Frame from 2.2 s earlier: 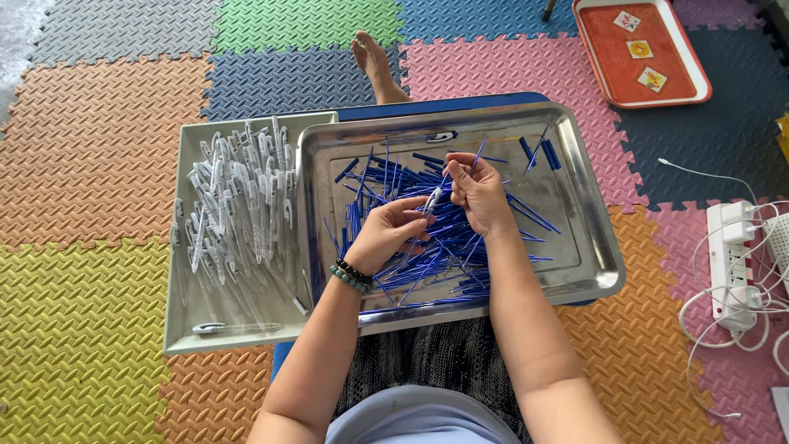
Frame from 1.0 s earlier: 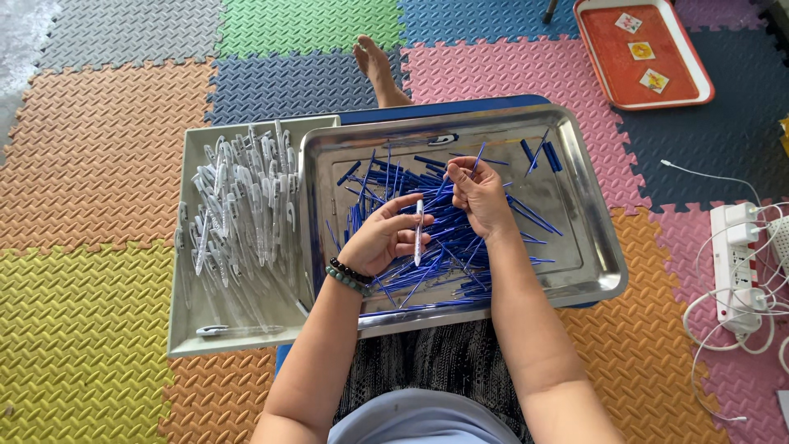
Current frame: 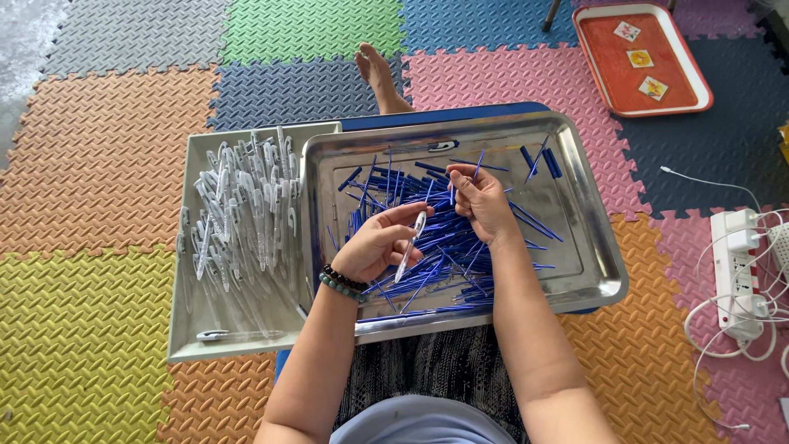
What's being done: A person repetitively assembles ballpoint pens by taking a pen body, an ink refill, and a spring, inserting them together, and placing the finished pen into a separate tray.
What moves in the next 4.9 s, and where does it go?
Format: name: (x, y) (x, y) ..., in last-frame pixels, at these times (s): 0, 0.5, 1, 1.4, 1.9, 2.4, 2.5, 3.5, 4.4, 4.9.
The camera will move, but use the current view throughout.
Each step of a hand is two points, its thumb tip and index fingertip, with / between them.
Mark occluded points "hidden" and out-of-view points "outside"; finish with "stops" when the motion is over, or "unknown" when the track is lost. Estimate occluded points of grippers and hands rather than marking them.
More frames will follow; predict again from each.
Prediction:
clear pen barrel with white clip: (411, 245) (415, 250) (404, 251) (410, 235) (405, 216) hidden hidden hidden hidden hidden
clear pen barrel with white clip: hidden hidden hidden hidden hidden hidden hidden (424, 182) (401, 204) (399, 200)
blue ink refill: (451, 192) (443, 201) (439, 203) (436, 206) (461, 196) (464, 196) (460, 196) (451, 202) hidden hidden
blue ink refill: (477, 166) (476, 171) (480, 167) (477, 170) (495, 163) (495, 159) (486, 157) hidden (474, 178) (463, 183)
left hand: (414, 233)/(427, 205) (418, 240)/(433, 203) (424, 214)/(434, 216) (426, 222)/(430, 229) (410, 219)/(424, 201) (270, 196)/(263, 162) (278, 197)/(263, 170) (424, 199)/(420, 171) (400, 201)/(400, 181) (398, 200)/(400, 179)
right hand: (452, 170)/(449, 168) (454, 172)/(448, 176) (451, 169)/(448, 171) (451, 168)/(447, 169) (469, 159)/(464, 154) (469, 156)/(465, 156) (460, 157)/(460, 156) (439, 173)/(443, 169) (444, 175)/(442, 172) (516, 108)/(530, 114)

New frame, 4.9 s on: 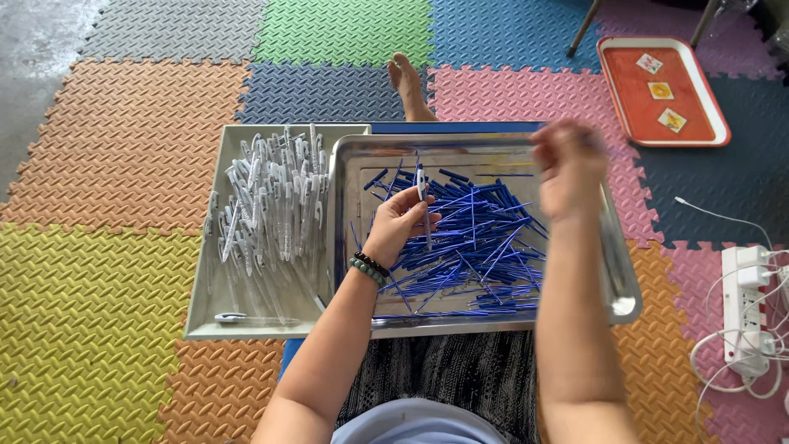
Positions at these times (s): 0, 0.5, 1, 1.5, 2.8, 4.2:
blue ink refill: (488, 193) (477, 196) (471, 202) (474, 204) (481, 204) (498, 201)
left hand: (424, 205)/(427, 185) (427, 208)/(427, 191) (428, 210)/(429, 194) (430, 211)/(431, 192) (431, 213)/(430, 193) (436, 220)/(441, 204)
right hand: (549, 125)/(563, 132) (447, 193)/(451, 190) (432, 203)/(441, 200) (437, 199)/(448, 201) (444, 196)/(455, 200) (460, 184)/(452, 184)

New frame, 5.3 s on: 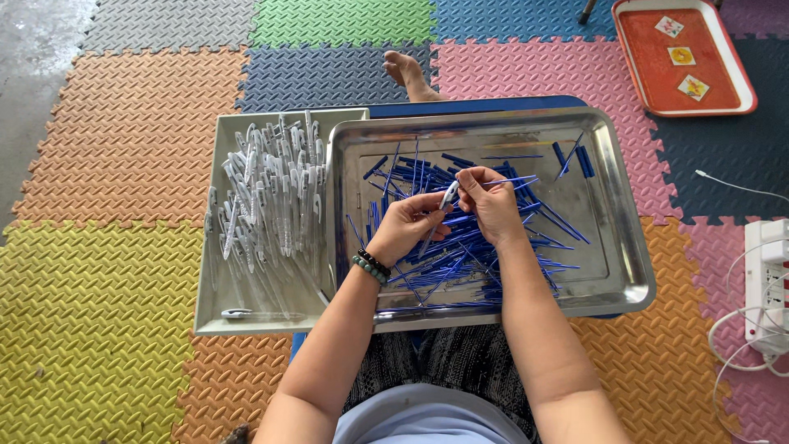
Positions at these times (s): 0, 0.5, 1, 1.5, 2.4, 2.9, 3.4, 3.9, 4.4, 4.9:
right hand: (459, 170)/(458, 176) (459, 169)/(457, 177) (468, 164)/(456, 166) (465, 168)/(454, 171) (464, 170)/(458, 174) (475, 162)/(457, 162) (472, 164)/(462, 167) (468, 167)/(459, 171) (469, 169)/(457, 168) (477, 166)/(463, 162)

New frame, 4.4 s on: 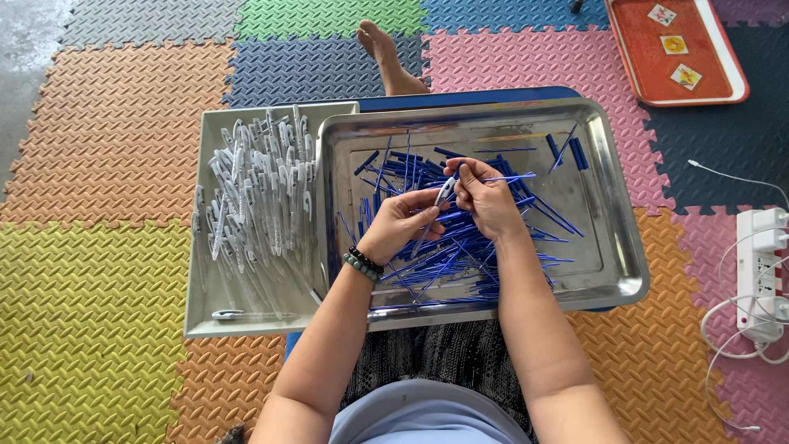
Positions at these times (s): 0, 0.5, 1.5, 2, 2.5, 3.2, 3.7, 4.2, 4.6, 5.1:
clear pen barrel with white clip: (436, 208) (437, 210) (419, 222) (406, 207) (391, 214) (386, 214) (399, 208) (399, 216) (401, 222) (396, 223)
blue ink refill: (455, 176) (459, 174) (446, 185) (460, 175) (513, 185) (466, 184) (434, 183) (431, 189) (438, 190) (412, 181)
blue ink refill: (505, 178) (511, 177) (500, 180) (516, 166) (556, 159) (510, 177) (514, 175) (487, 162) (465, 151) (511, 138)
left hand: (437, 210)/(442, 190) (439, 213)/(444, 192) (422, 206)/(428, 183) (409, 187)/(418, 177) (391, 192)/(401, 180) (387, 195)/(398, 185) (400, 195)/(415, 188) (406, 199)/(425, 193) (411, 217)/(420, 193) (407, 217)/(399, 188)
right hand: (460, 163)/(448, 162) (469, 160)/(455, 156) (457, 165)/(444, 164) (476, 148)/(461, 148) (512, 157)/(509, 166) (457, 199)/(457, 200) (455, 184)/(450, 179) (425, 188)/(416, 184) (459, 164)/(452, 170) (500, 148)/(491, 158)

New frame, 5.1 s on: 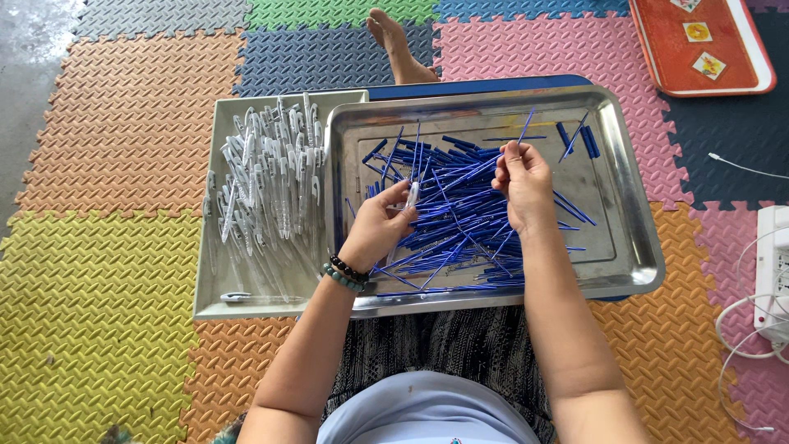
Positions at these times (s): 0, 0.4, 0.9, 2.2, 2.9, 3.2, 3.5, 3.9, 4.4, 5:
clear pen barrel with white clip: (404, 216) (402, 195) (402, 195) (402, 195) (402, 195) (398, 191) (376, 181) (357, 200) (369, 211) (405, 175)
left hand: (416, 209)/(408, 180) (446, 254)/(429, 198) (361, 182)/(363, 162) (453, 199)/(454, 190) (398, 209)/(394, 183) (404, 219)/(398, 197) (392, 209)/(389, 181) (368, 213)/(364, 204) (381, 225)/(378, 217) (404, 195)/(410, 160)
right hand: (512, 140)/(502, 150) (434, 227)/(451, 174) (478, 197)/(475, 173) (462, 166)/(471, 164) (474, 194)/(472, 184) (462, 210)/(459, 193) (487, 194)/(487, 186) (457, 212)/(458, 198) (459, 224)/(460, 209) (446, 207)/(447, 198)

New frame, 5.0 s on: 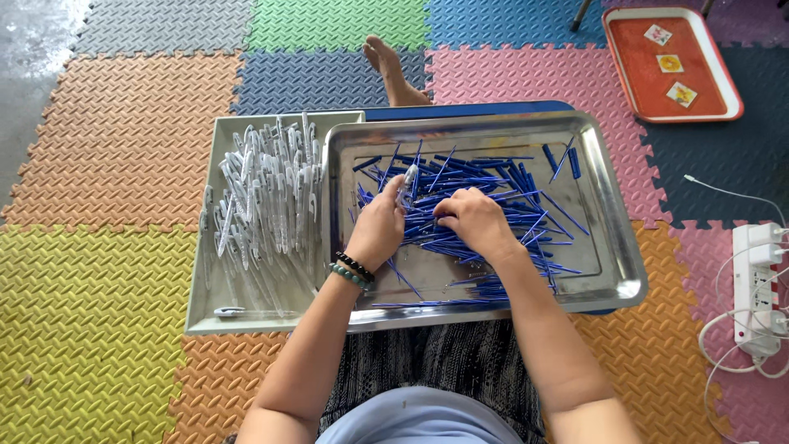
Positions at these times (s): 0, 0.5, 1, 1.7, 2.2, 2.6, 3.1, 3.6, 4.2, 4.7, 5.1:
clear pen barrel with white clip: (402, 191) (415, 202) stops
left hand: (398, 211)/(404, 177) (416, 208)/(420, 199) (416, 211)/(419, 198) (419, 205)/(421, 193) (420, 206)/(421, 194) (419, 206)/(421, 195) (420, 210)/(422, 199) (420, 207)/(421, 196) (422, 212)/(424, 198) (421, 210)/(425, 194) (422, 209)/(426, 192)
right hand: (438, 223)/(439, 215) (432, 215)/(434, 209) (459, 192)/(471, 191) (446, 198)/(450, 194) (446, 199)/(450, 195) (446, 200)/(450, 196) (448, 202)/(451, 197) (447, 200)/(449, 193) (452, 184)/(459, 180) (444, 187)/(453, 183) (444, 191)/(447, 189)

